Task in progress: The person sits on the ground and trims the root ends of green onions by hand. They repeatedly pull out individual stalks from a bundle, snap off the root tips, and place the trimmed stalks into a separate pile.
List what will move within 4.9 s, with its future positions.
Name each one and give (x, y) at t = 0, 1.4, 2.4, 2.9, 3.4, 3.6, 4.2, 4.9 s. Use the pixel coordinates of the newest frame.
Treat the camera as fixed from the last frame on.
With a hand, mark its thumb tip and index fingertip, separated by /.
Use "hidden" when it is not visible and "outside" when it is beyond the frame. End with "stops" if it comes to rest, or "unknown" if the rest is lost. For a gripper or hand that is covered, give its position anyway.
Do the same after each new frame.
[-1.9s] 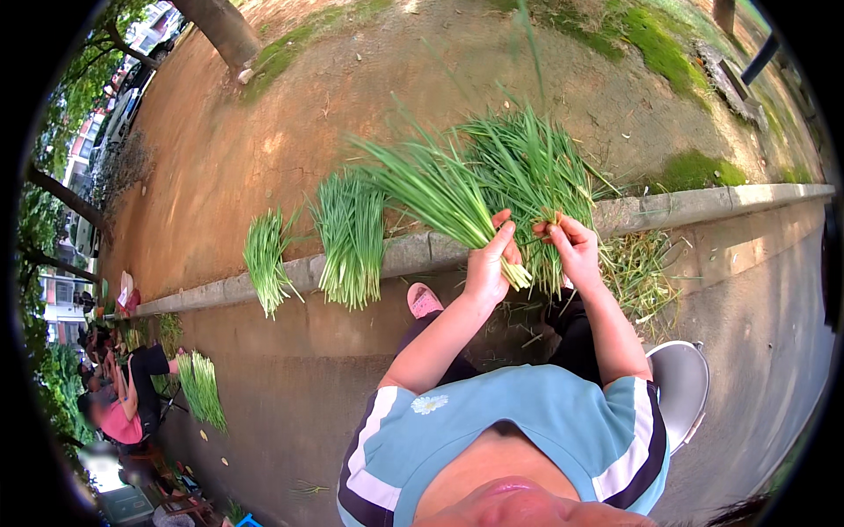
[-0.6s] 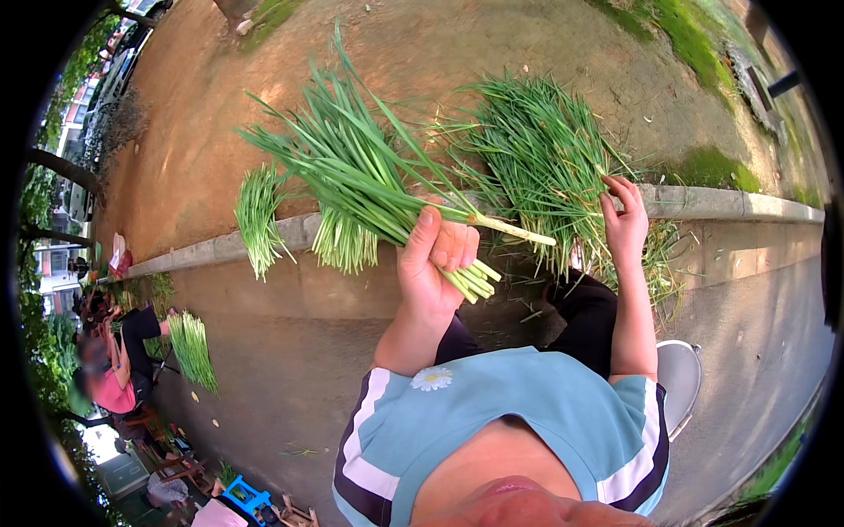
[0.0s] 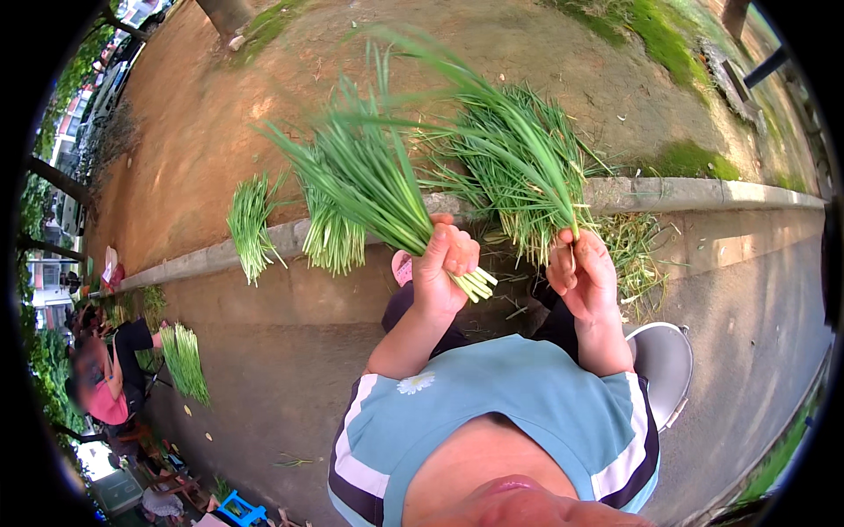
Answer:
bunch of green onions: (382, 198) (359, 291) (388, 247) (437, 234) (450, 228) (452, 236) (478, 231) (522, 234)
single green onion stalk: (534, 145) (373, 316) (464, 237) (505, 239) (515, 236) (520, 243) (541, 251) (567, 272)
left hand: (436, 228)/(449, 219) (489, 340)/(476, 328) (491, 307)/(494, 299) (515, 303)/(511, 297) (524, 308)/(523, 301) (527, 312)/(527, 305) (534, 318)/(534, 312) (540, 349)/(545, 342)
right hand: (579, 247)/(553, 236) (529, 329)/(532, 319) (609, 261)/(607, 248) (535, 332)/(527, 314) (535, 323)/(533, 306) (534, 328)/(530, 314) (541, 336)/(535, 325) (541, 357)/(530, 360)

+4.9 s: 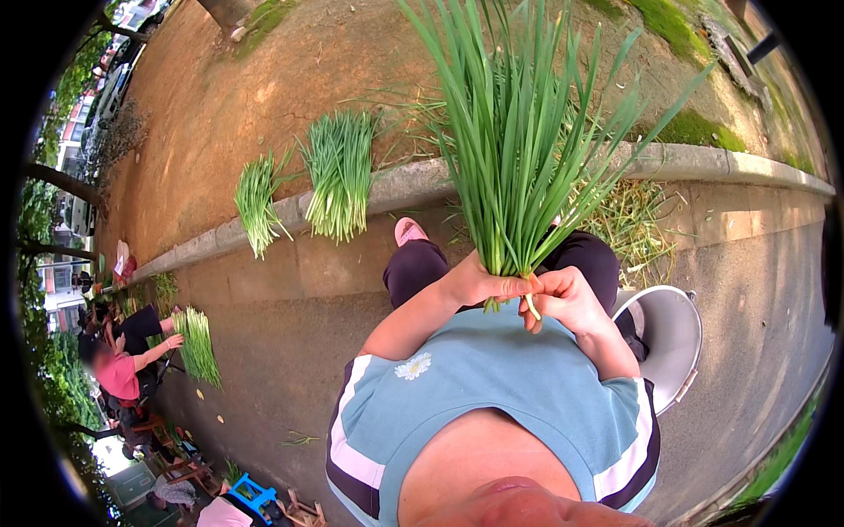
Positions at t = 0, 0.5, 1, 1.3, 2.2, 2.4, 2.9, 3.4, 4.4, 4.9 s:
bunch of green onions: (504, 171) (494, 168) (528, 177) (505, 166) (466, 181) (491, 186) (497, 183) (454, 174) (444, 161) (457, 168)
single green onion stalk: (554, 211) (526, 214) (551, 222) (543, 195) (525, 205) (534, 220) (536, 210) (503, 198) (560, 192) (610, 237)
left hand: (528, 288)/(535, 283) (529, 262)/(537, 260) (532, 268)/(544, 271) (532, 235)/(537, 234) (520, 247)/(523, 245) (526, 258)/(527, 259) (535, 253)/(538, 256) (499, 223)/(516, 223) (510, 234)/(509, 224) (499, 243)/(500, 233)
right hand: (533, 302)/(522, 305) (556, 280)/(536, 282) (561, 293)/(549, 300) (551, 278)/(552, 274) (530, 289)/(532, 281) (537, 289)/(542, 279) (565, 259)/(573, 252) (586, 264)/(587, 261) (525, 252)/(527, 237) (523, 249)/(531, 241)

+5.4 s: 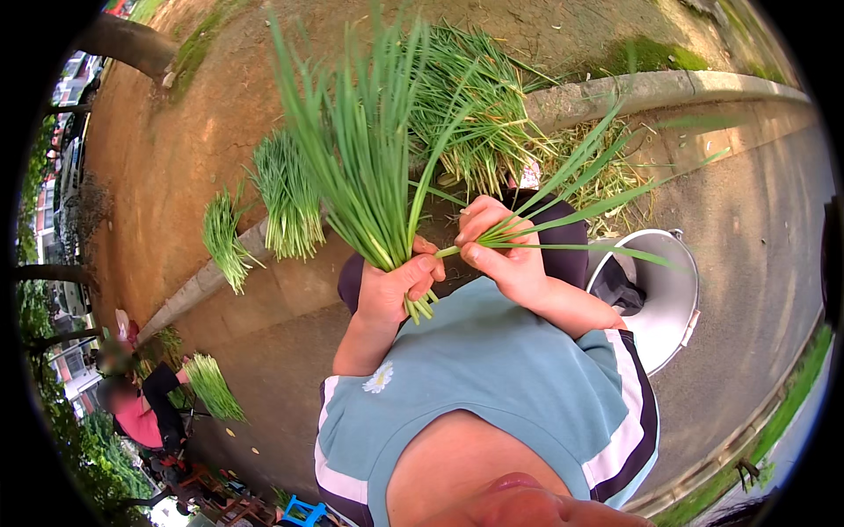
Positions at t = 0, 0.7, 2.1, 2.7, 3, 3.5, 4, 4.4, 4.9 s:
bunch of green onions: (367, 184) (284, 205) (358, 195) (355, 200) (364, 198) (336, 194) (357, 190) (352, 197) (329, 198)
single green onion stalk: (547, 217) (540, 226) (497, 248) (486, 241) (490, 241) (463, 223) (464, 221) (518, 225) (493, 229)
left hand: (424, 260)/(423, 246) (348, 256)/(355, 243) (400, 304)/(391, 261) (396, 309)/(385, 266) (401, 307)/(392, 265) (390, 309)/(382, 266) (409, 294)/(400, 258) (397, 289)/(394, 255) (383, 298)/(380, 258)
right hand: (465, 255)/(464, 244) (495, 249)/(478, 241) (604, 186)/(590, 181) (652, 169)/(638, 164) (650, 151)/(639, 151) (629, 144)/(621, 147) (436, 277)/(406, 244) (453, 242)/(435, 235) (583, 174)/(567, 170)

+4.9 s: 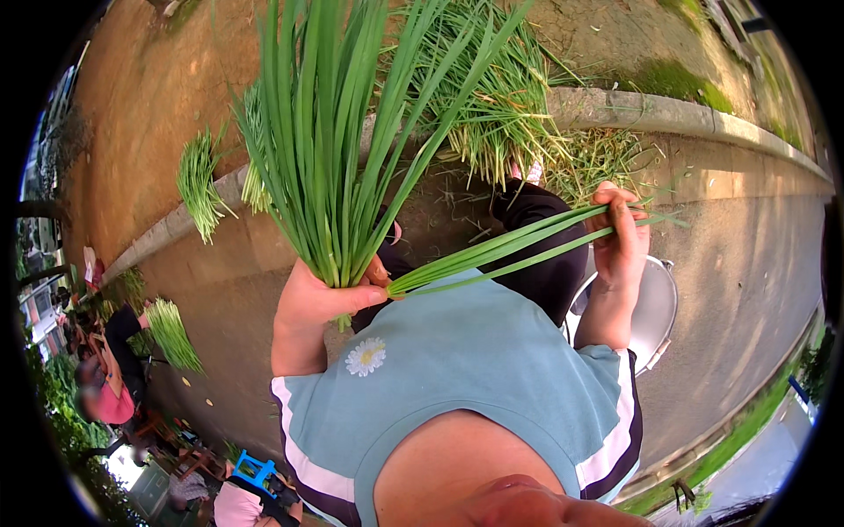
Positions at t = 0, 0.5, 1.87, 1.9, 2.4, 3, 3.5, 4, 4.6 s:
bunch of green onions: (330, 171) (345, 186) (363, 128) (360, 126) (336, 145) (369, 148) (387, 156) (408, 156) (325, 165)
single green onion stalk: (514, 244) (511, 262) (511, 146) (505, 142) (530, 136) (427, 170) (439, 170) (451, 178) (390, 181)
left hand: (379, 299)/(380, 251) (387, 312)/(386, 252) (455, 227)/(450, 209) (451, 223)/(446, 207) (415, 205)/(418, 205) (435, 212)/(432, 202) (446, 204)/(448, 195) (448, 197)/(457, 194) (410, 202)/(411, 190)
right hand: (615, 203)/(600, 195) (674, 201)/(655, 187) (467, 237)/(444, 203) (463, 233)/(440, 201) (499, 197)/(471, 183) (443, 243)/(434, 241) (473, 245)/(469, 254) (483, 218)/(480, 222) (494, 200)/(486, 174)

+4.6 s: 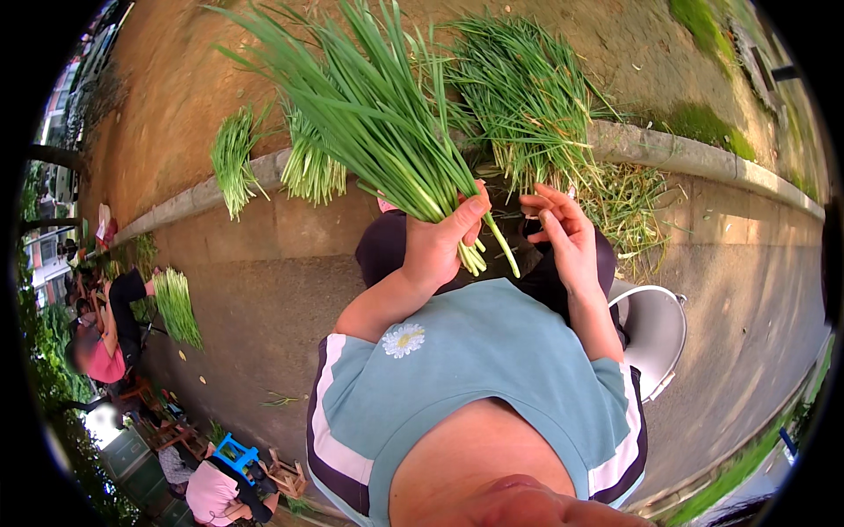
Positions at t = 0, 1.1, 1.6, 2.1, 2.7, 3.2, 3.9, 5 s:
bunch of green onions: (402, 152) (373, 167) (375, 163) (346, 156) (371, 151) (376, 151) (360, 153) (306, 240)
single green onion stalk: hidden hidden hidden hidden hidden (570, 122) (632, 106) (385, 210)
left hand: (479, 200)/(478, 190) (447, 211)/(448, 208) (445, 208)/(450, 207) (372, 184)/(381, 198) (378, 186)/(389, 197) (389, 185)/(396, 197) (391, 185)/(396, 200) (428, 310)/(404, 302)
right hand: (544, 213)/(538, 189) (476, 259)/(481, 232) (474, 202)/(444, 199) (570, 145)/(570, 132) (592, 157)/(585, 133) (588, 164)/(587, 159) (603, 190)/(588, 167) (455, 343)/(455, 315)

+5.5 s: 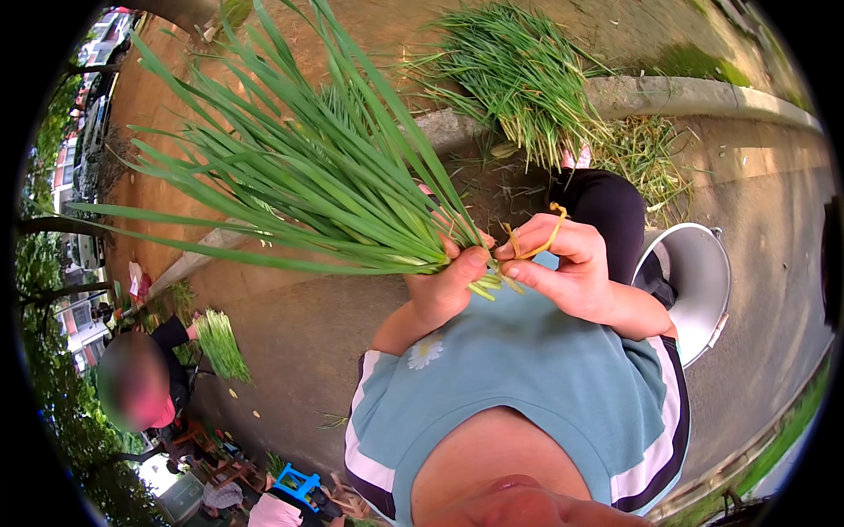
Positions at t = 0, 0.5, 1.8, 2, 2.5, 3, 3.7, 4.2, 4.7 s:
bunch of green onions: (356, 204) (369, 209) (389, 177) (388, 164) (403, 154) (454, 144) (383, 196) (435, 198) (427, 197)
single green onion stalk: (422, 165) (413, 194) (433, 185) (429, 178) (426, 156) (516, 142) (623, 202) (554, 184) (498, 199)
withered yellow onion leaf: (538, 241) (576, 278) (610, 284) (618, 280) (713, 215) hidden hidden hidden hidden
left hand: (477, 252)/(442, 251) (493, 265)/(449, 259) (468, 212)/(439, 223) (454, 200)/(432, 209) (446, 186)/(432, 185) (557, 213)/(524, 199) (467, 231)/(457, 226) (550, 272)/(522, 257) (546, 258)/(522, 256)
right hand: (511, 274)/(510, 255) (551, 300)/(551, 286) (633, 291)/(627, 283) (652, 286)/(649, 278) (728, 222)/(723, 216) (682, 194)/(675, 183) (635, 309)/(614, 298) (593, 296)/(581, 279) (562, 264)/(570, 252)

